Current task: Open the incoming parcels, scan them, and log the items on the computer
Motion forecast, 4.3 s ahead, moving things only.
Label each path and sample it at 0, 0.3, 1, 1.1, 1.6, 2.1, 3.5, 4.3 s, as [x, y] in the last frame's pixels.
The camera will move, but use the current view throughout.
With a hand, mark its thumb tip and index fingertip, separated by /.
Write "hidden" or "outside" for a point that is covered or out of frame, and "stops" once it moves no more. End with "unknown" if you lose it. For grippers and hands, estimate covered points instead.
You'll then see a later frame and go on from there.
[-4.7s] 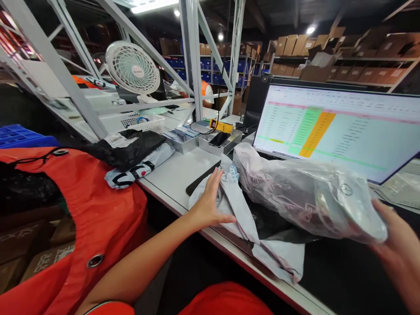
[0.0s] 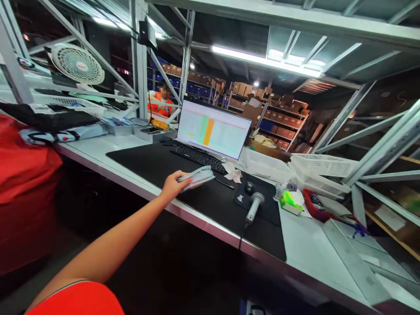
light blue zippered beauty pouch: [198, 178] [203, 185] [186, 179] [187, 177] [182, 157] [180, 156] [167, 149] [175, 158]
beige adhesive bra with tag: hidden hidden hidden hidden hidden [181, 146] [166, 142] [174, 155]
left hand: [192, 178]/[188, 179] [190, 184]/[187, 188] [169, 188]/[186, 159] [170, 187]/[186, 156] [170, 142]/[181, 148] [173, 166]/[173, 138] [160, 140]/[163, 141] [166, 150]/[167, 148]

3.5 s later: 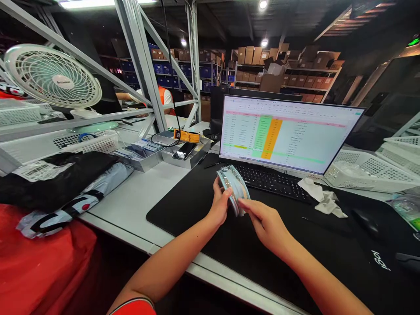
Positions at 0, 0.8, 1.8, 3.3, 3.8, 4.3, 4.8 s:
light blue zippered beauty pouch: [234, 190] [243, 200] [223, 214] [217, 210] stops
beige adhesive bra with tag: [239, 186] [251, 201] [252, 206] [272, 223] [268, 220] [256, 242] [244, 242]
left hand: [230, 187]/[223, 177] [248, 206]/[232, 188] [234, 207]/[224, 192] [258, 262]/[255, 236] [252, 258]/[249, 234] [256, 237]/[251, 220] [240, 218]/[245, 214]
right hand: [253, 212]/[238, 203] [255, 208]/[257, 199] [266, 212]/[255, 203] [280, 189]/[277, 185] [284, 193]/[280, 185] [267, 238]/[248, 233] [257, 236]/[239, 228]

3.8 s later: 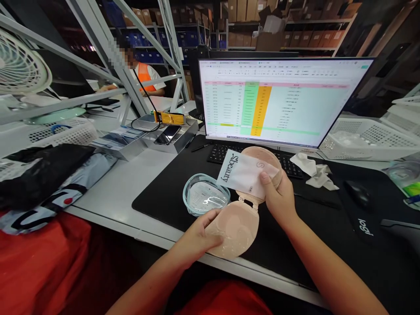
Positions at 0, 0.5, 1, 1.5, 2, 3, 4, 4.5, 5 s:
light blue zippered beauty pouch: [205, 195] [205, 195] [205, 195] [212, 196] [233, 193] [232, 190] [243, 204] [233, 189] [224, 192]
beige adhesive bra with tag: [247, 202] [231, 225] [217, 227] [244, 197] [219, 223] hidden [231, 207] hidden hidden
left hand: [227, 240]/[229, 215] [231, 220]/[231, 202] [213, 203]/[223, 198] [183, 221]/[199, 180] [221, 197]/[219, 194] [215, 194]/[213, 185] [224, 223]/[222, 198] [209, 207]/[212, 192] [210, 206]/[210, 195]
right hand: [263, 173]/[262, 163] [241, 222]/[218, 219] [232, 219]/[207, 215] [238, 204]/[246, 182] [231, 224]/[215, 222] unknown

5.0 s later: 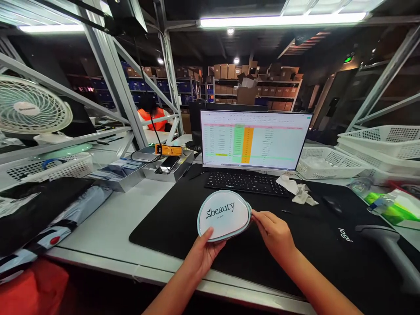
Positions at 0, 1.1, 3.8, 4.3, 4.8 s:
light blue zippered beauty pouch: [224, 215] [230, 207] [248, 233] stops
left hand: [214, 227]/[212, 218] [223, 220]/[221, 208] [231, 191]/[224, 180] stops
right hand: [255, 219]/[248, 212] [276, 201]/[268, 201] unknown

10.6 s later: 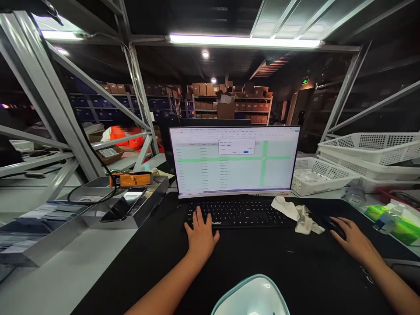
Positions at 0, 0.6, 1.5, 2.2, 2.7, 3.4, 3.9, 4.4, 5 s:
black computer mouse: [335, 227] [333, 222] [331, 227] [331, 227] [331, 227] [331, 227] [331, 227] [326, 223] [332, 225]
left hand: [214, 229]/[208, 214] [215, 229]/[209, 214] [209, 220]/[208, 216] stops
right hand: [334, 229]/[332, 219] [332, 226]/[334, 215] [240, 210]/[240, 205] [223, 220]/[222, 213] [233, 217]/[226, 208] [229, 218]/[229, 210] [236, 211]/[236, 204] [325, 223]/[326, 214] [330, 227]/[328, 217]

